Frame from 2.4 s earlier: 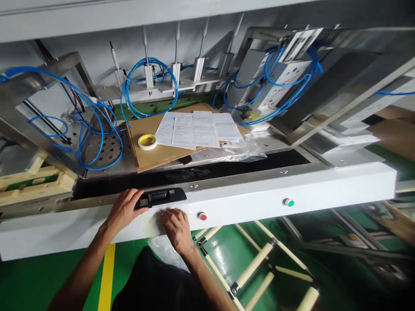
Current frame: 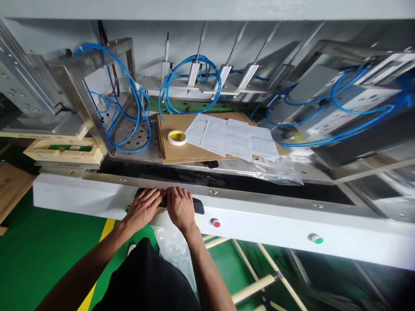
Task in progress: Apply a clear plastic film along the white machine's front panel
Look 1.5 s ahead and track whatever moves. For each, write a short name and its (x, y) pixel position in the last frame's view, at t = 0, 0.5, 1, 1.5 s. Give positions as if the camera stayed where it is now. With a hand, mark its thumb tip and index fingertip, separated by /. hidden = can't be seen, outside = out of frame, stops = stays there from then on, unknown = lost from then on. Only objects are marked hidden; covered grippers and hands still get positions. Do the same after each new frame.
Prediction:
black plastic housing: (169, 200) (170, 201) (168, 191) (169, 197)
right hand: (170, 191)/(167, 191) (172, 208)/(163, 195) (172, 190)/(169, 187) (175, 194)/(177, 187)

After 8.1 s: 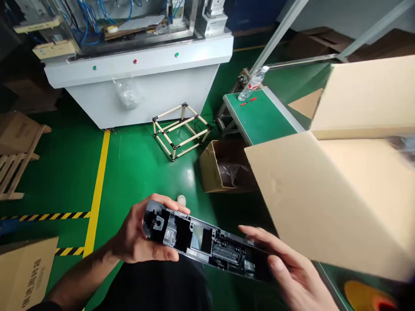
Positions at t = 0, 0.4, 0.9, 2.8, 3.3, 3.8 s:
black plastic housing: (209, 244) (190, 135) (153, 95) hidden (67, 33) (68, 33)
left hand: (175, 262)/(175, 207) (171, 144)/(167, 137) (147, 111)/(140, 102) (86, 85)/(87, 85) (85, 81)/(89, 83) unknown
right hand: (258, 244)/(240, 230) (210, 150)/(208, 151) (162, 114)/(160, 113) unknown

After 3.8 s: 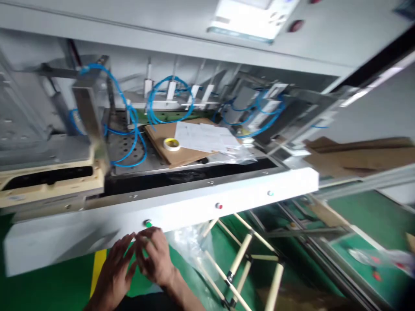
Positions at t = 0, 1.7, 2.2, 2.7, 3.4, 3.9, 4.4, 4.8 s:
clear plastic film: hidden hidden hidden hidden hidden (202, 250) (210, 240) (214, 248)

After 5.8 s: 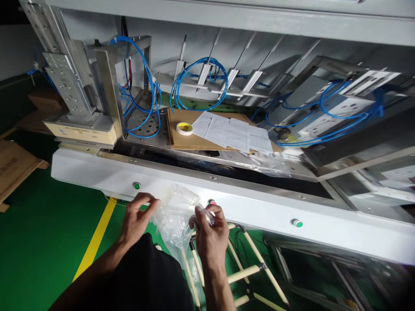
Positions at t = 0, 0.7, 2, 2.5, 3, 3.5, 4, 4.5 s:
clear plastic film: (177, 207) (176, 200) (185, 216) (184, 216) (179, 217) (175, 211) (169, 222) (177, 225)
left hand: (160, 200)/(159, 205) (137, 182)/(137, 192) (157, 208)/(151, 203) (150, 208)/(153, 211) (141, 202)/(140, 208) (162, 209)/(158, 213) (146, 200)/(144, 204) (130, 193)/(135, 194)
right hand: (196, 204)/(203, 214) (208, 210)/(218, 194) (181, 206)/(173, 214) (181, 215)/(174, 210) (194, 214)/(192, 223) (184, 211)/(186, 231) (189, 220)/(196, 242) (202, 231)/(211, 252)

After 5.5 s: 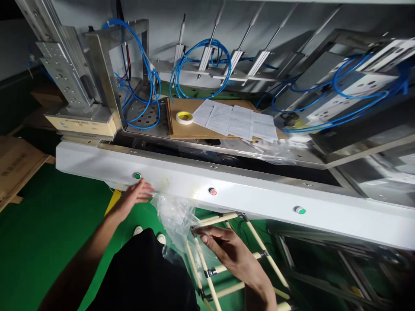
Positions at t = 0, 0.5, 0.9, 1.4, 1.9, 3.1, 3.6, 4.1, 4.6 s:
clear plastic film: (174, 216) (166, 212) (166, 210) (154, 200) (165, 205) (168, 206) (161, 214) (165, 210) (166, 211)
left hand: (143, 176)/(149, 185) (147, 177)/(153, 180) (152, 187)/(145, 180) (143, 180)/(132, 176) (156, 201)/(152, 193) (153, 182)/(149, 191) (161, 206)/(158, 201) (160, 195)/(162, 190) (164, 199)/(162, 202)
right hand: (199, 235)/(196, 243) (194, 236)/(189, 226) (198, 228)/(189, 219) (203, 214)/(201, 197) (176, 194)/(177, 202) (206, 182)/(199, 182) (163, 207)/(169, 200) (168, 194)/(172, 203) (165, 206)/(169, 205)

